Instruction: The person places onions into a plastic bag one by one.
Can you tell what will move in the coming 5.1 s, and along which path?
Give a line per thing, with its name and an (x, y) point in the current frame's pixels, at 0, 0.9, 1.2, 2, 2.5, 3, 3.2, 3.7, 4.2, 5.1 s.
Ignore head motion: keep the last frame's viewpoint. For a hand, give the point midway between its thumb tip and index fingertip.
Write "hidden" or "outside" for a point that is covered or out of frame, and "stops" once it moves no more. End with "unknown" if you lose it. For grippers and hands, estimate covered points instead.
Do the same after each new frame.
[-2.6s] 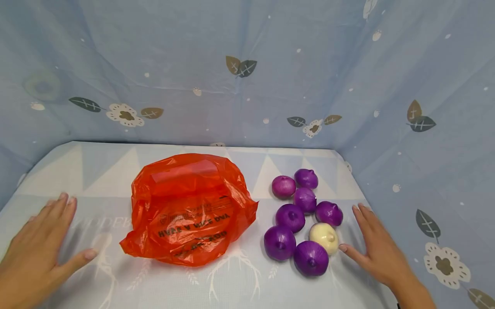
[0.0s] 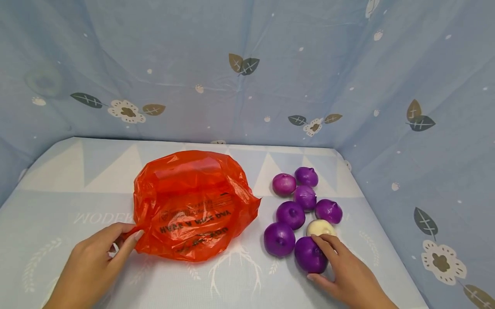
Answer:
purple onion: (310, 255) (282, 240) (258, 241) (195, 217) (167, 200) (163, 197) (161, 195) stops
right hand: (308, 258) (279, 243) (254, 244) (193, 216) (163, 201) (160, 200) (158, 198) (159, 195) (162, 194) (175, 222)

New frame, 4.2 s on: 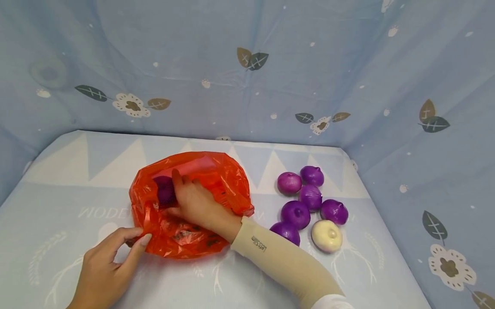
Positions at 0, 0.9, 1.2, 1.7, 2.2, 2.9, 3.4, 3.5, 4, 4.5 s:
purple onion: (286, 233) (286, 233) (286, 233) (286, 233) (286, 233) (282, 237) (280, 237) (281, 237) (279, 237) (276, 237)
right hand: (166, 191) (180, 221) (203, 243) (262, 244) (288, 244) (280, 243) (279, 242) (279, 242) (277, 240) (276, 239)

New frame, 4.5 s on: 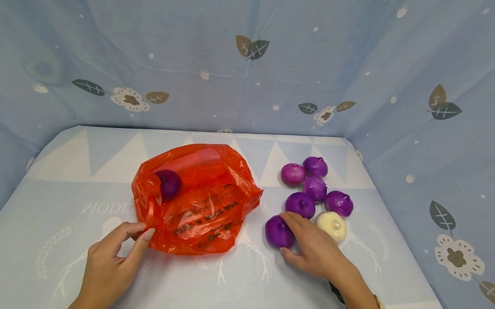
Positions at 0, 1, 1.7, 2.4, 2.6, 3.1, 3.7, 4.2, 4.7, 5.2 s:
purple onion: (279, 232) (267, 236) (241, 233) (190, 205) (186, 198) (188, 176) stops
right hand: (279, 233) (267, 237) (243, 233) (190, 209) (187, 200) (190, 176) (195, 173) (195, 174) stops

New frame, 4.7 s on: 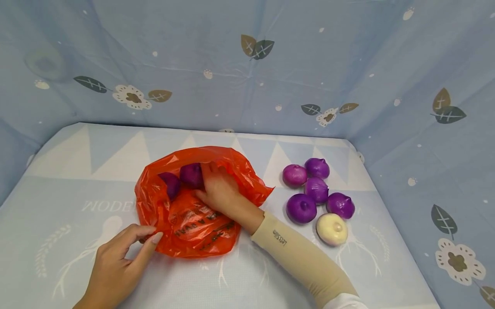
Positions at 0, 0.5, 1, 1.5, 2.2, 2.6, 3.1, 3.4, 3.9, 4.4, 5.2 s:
left hand: (156, 239) (156, 239) (156, 239) (156, 238) (157, 237) (158, 236) (160, 236) (160, 235) (157, 228) (163, 227) (162, 225)
right hand: (194, 176) (195, 177) (197, 177) (194, 193) (236, 220) (285, 219) (320, 222) (326, 228) (330, 233) (333, 234) (329, 233)

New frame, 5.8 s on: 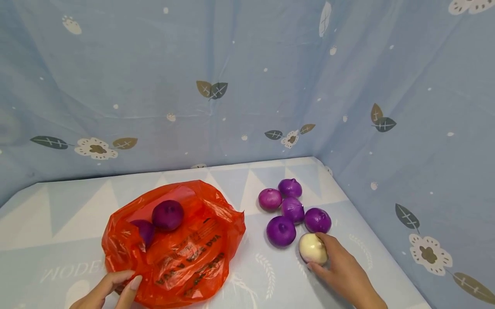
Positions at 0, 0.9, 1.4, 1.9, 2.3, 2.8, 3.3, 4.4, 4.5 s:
white onion: (313, 249) (271, 255) (224, 262) (191, 240) (187, 222) (191, 205) (190, 201) stops
left hand: (136, 275) (137, 278) (137, 279) (139, 281) (138, 282) (140, 283) (132, 287) stops
right hand: (311, 250) (268, 258) (223, 264) (190, 244) (186, 225) (192, 208) (192, 201) (188, 207) (187, 212)

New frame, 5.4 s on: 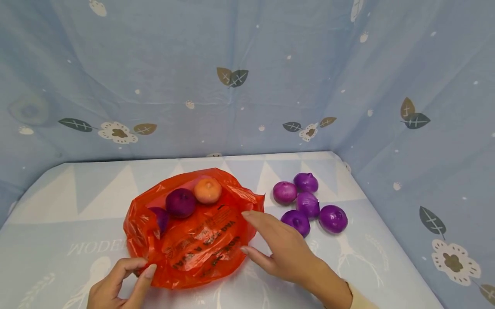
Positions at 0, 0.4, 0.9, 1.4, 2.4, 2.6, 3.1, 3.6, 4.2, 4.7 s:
purple onion: (295, 221) (295, 221) (295, 221) (294, 225) (292, 227) (292, 229) (290, 228) (284, 227) (241, 242) (199, 242)
right hand: (239, 233) (281, 223) (296, 228) (297, 230) (292, 230) (291, 231) (290, 232) (283, 232) (239, 244) (197, 244)

